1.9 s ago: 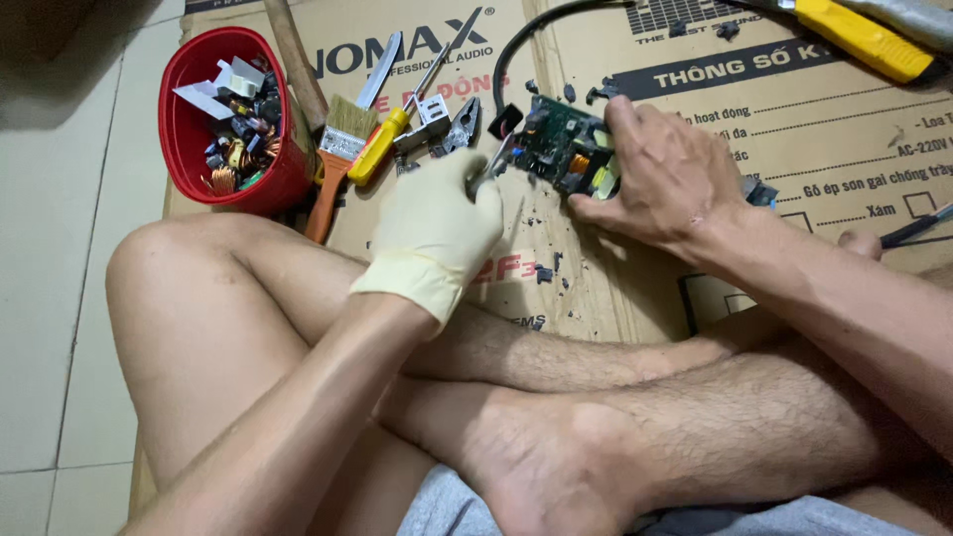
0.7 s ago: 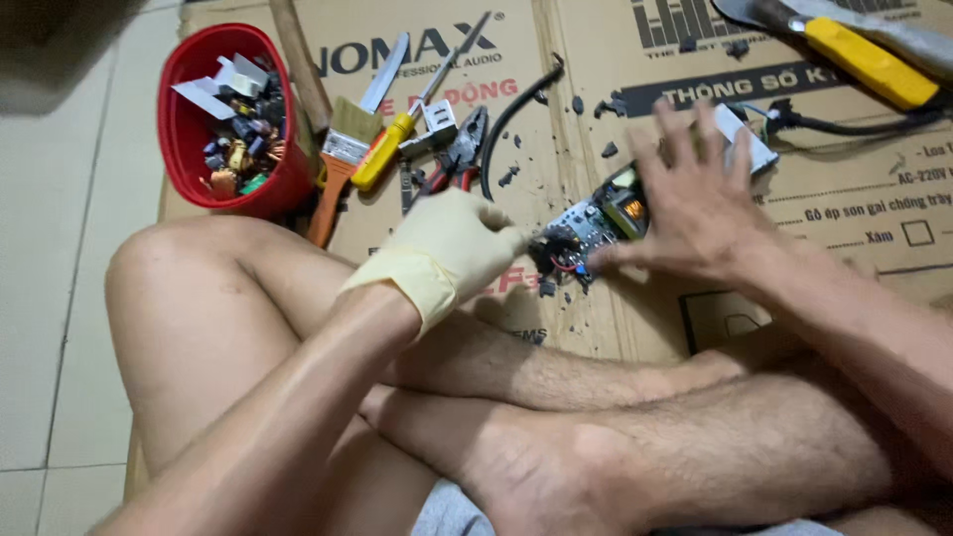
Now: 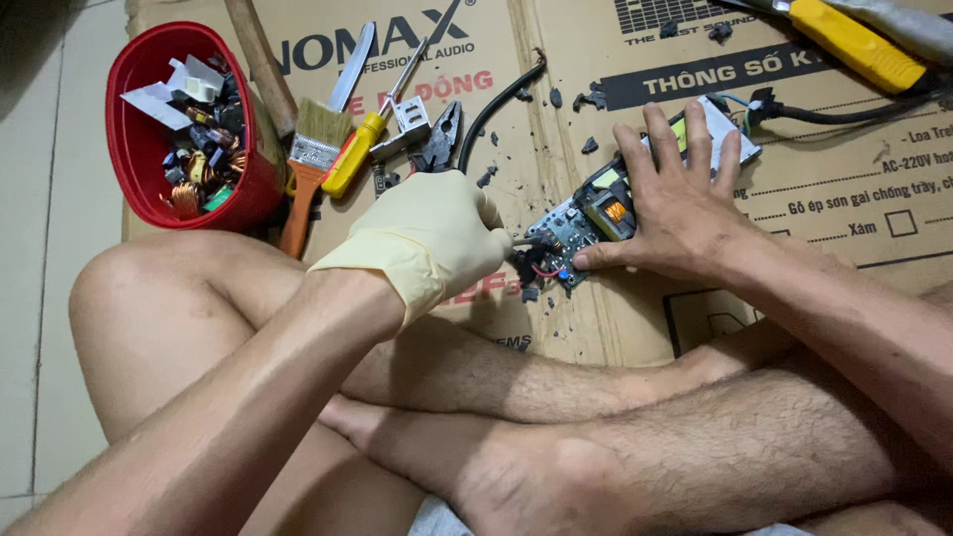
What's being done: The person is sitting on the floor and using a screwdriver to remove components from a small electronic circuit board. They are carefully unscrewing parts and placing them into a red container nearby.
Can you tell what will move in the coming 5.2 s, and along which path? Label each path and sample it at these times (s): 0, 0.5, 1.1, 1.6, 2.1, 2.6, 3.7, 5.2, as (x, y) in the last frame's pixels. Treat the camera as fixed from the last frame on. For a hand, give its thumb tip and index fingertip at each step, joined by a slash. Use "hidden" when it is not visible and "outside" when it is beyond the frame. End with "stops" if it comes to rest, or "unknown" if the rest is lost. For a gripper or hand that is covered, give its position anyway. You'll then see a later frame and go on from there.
left hand: (485, 239)/(495, 266) (504, 225)/(506, 239) (549, 242)/(538, 238) (503, 231)/(501, 247) (497, 248)/(496, 293) (503, 227)/(510, 238) (500, 204)/(496, 224) (648, 316)/(610, 245)
right hand: (574, 266)/(620, 128) (574, 266)/(617, 131) (574, 272)/(615, 136) (574, 268)/(617, 138) (575, 266)/(613, 139) (575, 268)/(616, 140) (576, 269)/(612, 139) (606, 230)/(615, 141)

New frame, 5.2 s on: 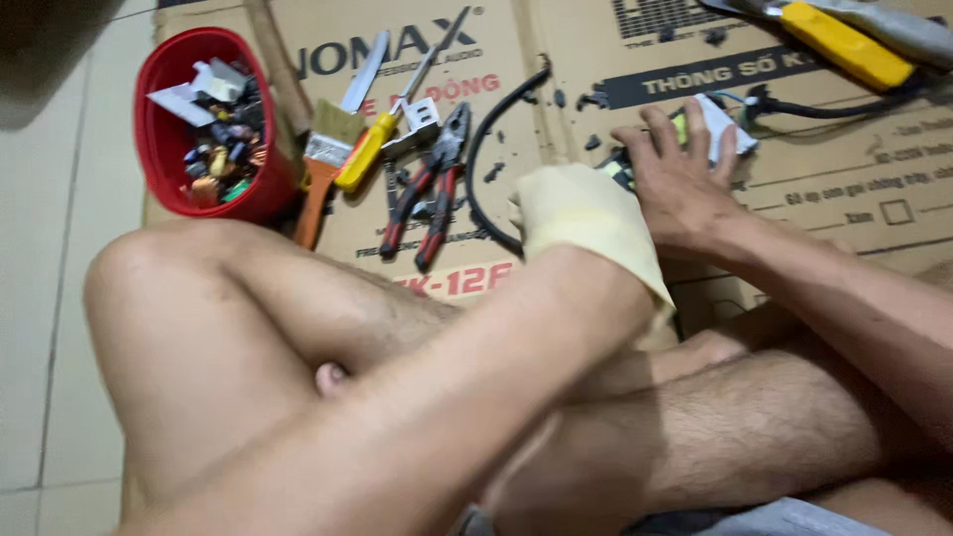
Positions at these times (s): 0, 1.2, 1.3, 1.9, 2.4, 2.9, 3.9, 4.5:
left hand: (652, 297)/(614, 232) (499, 246)/(505, 243) (501, 248)/(505, 251) (524, 262)/(530, 268) (578, 265)/(574, 265) (516, 242)/(508, 259) (503, 257)/(500, 271) (510, 258)/(518, 268)
right hand: (609, 220)/(617, 135) (579, 256)/(616, 133) stops

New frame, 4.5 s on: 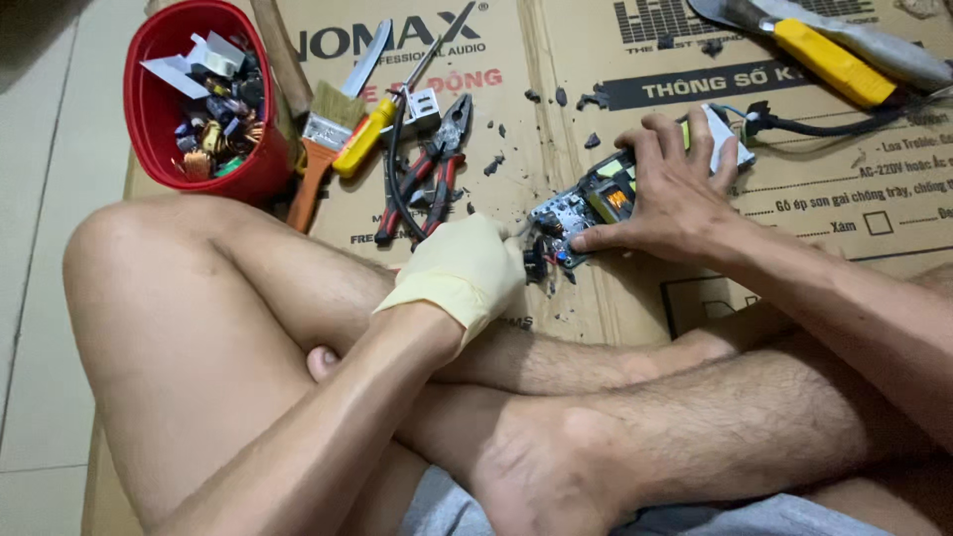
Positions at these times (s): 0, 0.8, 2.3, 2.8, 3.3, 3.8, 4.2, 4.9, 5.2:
small gray-handled screwdriver: (520, 234) (514, 241) (515, 227) (512, 214) (519, 223) (525, 230) (529, 235) (504, 221) (508, 223)
left hand: (507, 248)/(512, 261) (500, 253)/(502, 278) (511, 237)/(509, 253) (517, 218)/(510, 213) (512, 198)/(517, 193) (563, 269)/(571, 276) (574, 269)/(568, 262) (509, 226)/(508, 242) (510, 229)/(511, 243)
right hand: (574, 248)/(621, 145) (574, 246)/(613, 136) (565, 240)/(606, 160) (563, 239)/(603, 161) (562, 241)/(601, 160) (573, 237)/(604, 163) (570, 233)/(602, 160) (536, 205)/(545, 199) (535, 202)/(543, 189)

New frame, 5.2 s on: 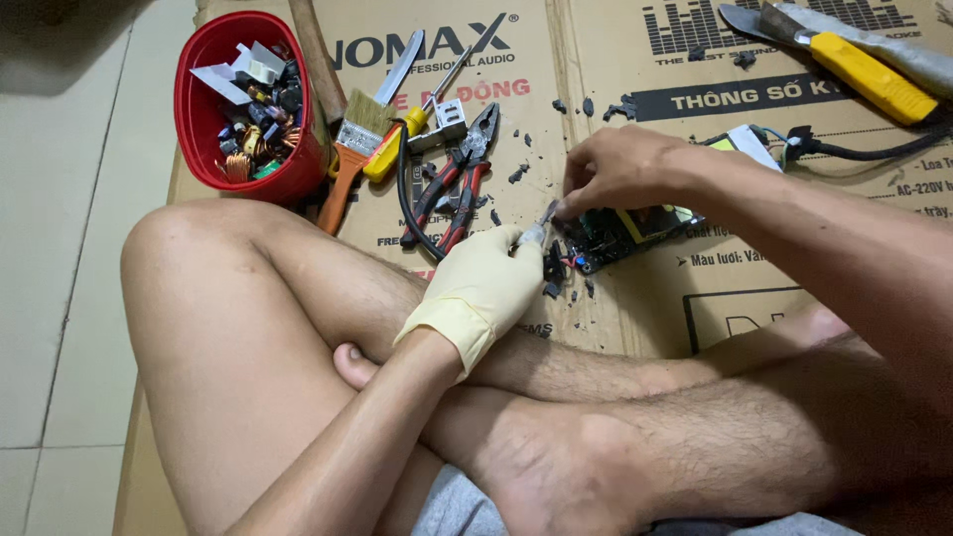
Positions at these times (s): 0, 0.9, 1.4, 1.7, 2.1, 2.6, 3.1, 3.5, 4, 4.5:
small gray-handled screwdriver: (535, 232) (539, 239) (531, 242) (531, 233) (534, 226) (530, 232) (538, 222) (542, 246) (555, 229) (548, 247)
left hand: (536, 239)/(536, 252) (540, 240)/(523, 254) (515, 251)/(536, 245) (518, 236)/(532, 232) (524, 231)/(536, 229) (530, 236)/(535, 242) (535, 228)/(551, 232) (533, 255)/(552, 242) (541, 243)/(564, 241) (540, 253)/(548, 262)
right hand: (561, 212)/(570, 199) (600, 240)/(657, 146) (612, 271)/(660, 139) (610, 270)/(659, 141) (603, 261)/(659, 151) (602, 262)/(658, 151) (603, 263)/(659, 150) (606, 226)/(657, 140) (617, 208)/(659, 142) (614, 208)/(660, 140)

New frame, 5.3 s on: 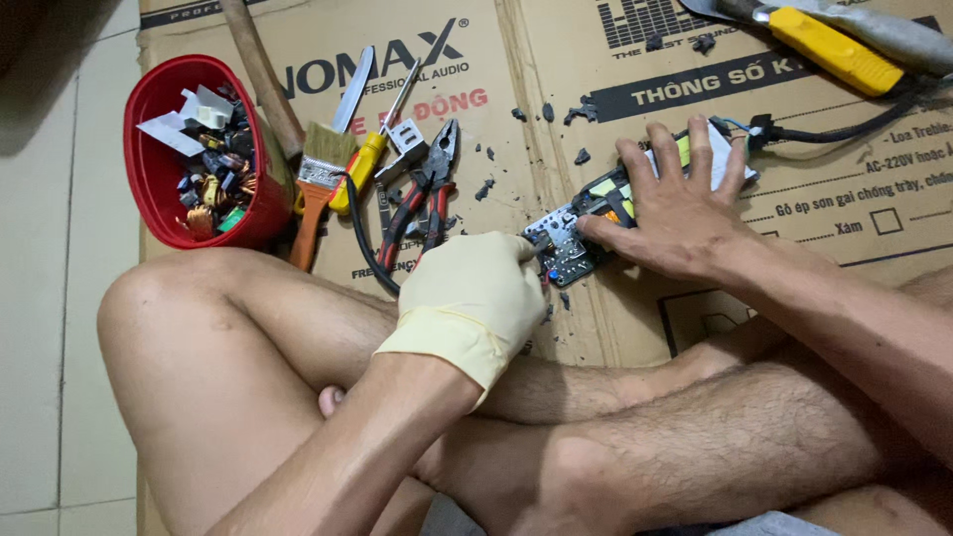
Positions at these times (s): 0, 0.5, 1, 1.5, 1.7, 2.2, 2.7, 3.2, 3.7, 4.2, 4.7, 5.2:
small gray-handled screwdriver: (533, 249) hidden hidden hidden hidden (513, 257) (518, 242) (513, 243) (508, 245) (509, 251) (507, 256) (512, 249)
left hand: (534, 269)/(529, 273) (521, 274)/(528, 273) (524, 295)/(532, 291) (556, 320)/(561, 295) (484, 242)/(478, 270) (499, 279)/(518, 256) (487, 290)/(475, 290) (522, 268)/(525, 260) (486, 283)/(520, 234) (498, 262)/(501, 285) (495, 269)/(503, 282) (502, 260)/(511, 280)

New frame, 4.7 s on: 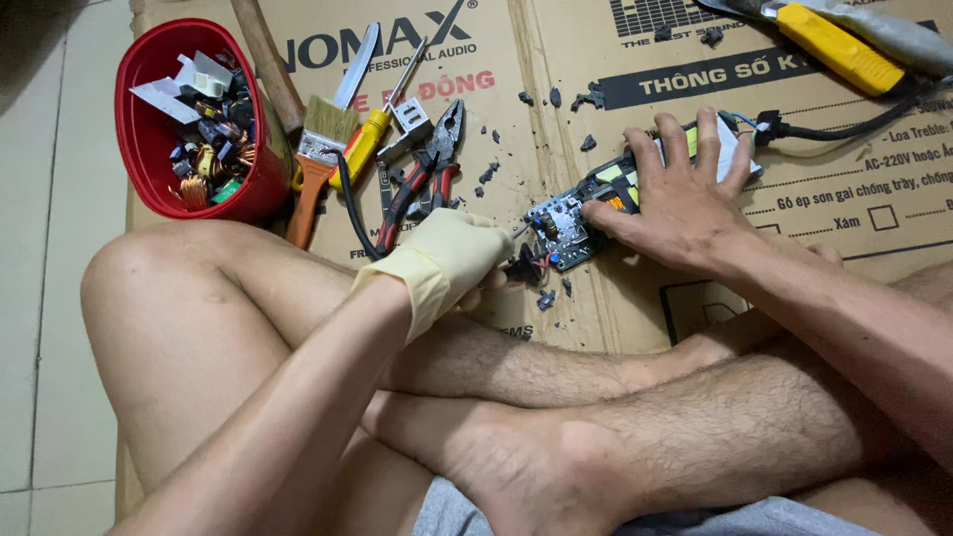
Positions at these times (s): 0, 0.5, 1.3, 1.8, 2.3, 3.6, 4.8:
left hand: (501, 248)/(509, 262) (508, 241)/(517, 260) (502, 250)/(519, 262) (510, 245)/(524, 258) (505, 229)/(510, 240) (518, 244)/(522, 251) (505, 249)/(518, 254)
right hand: (585, 207)/(629, 136) (587, 208)/(628, 138) (584, 208)/(629, 138) (590, 213)/(628, 147) (584, 227)/(636, 154) stops

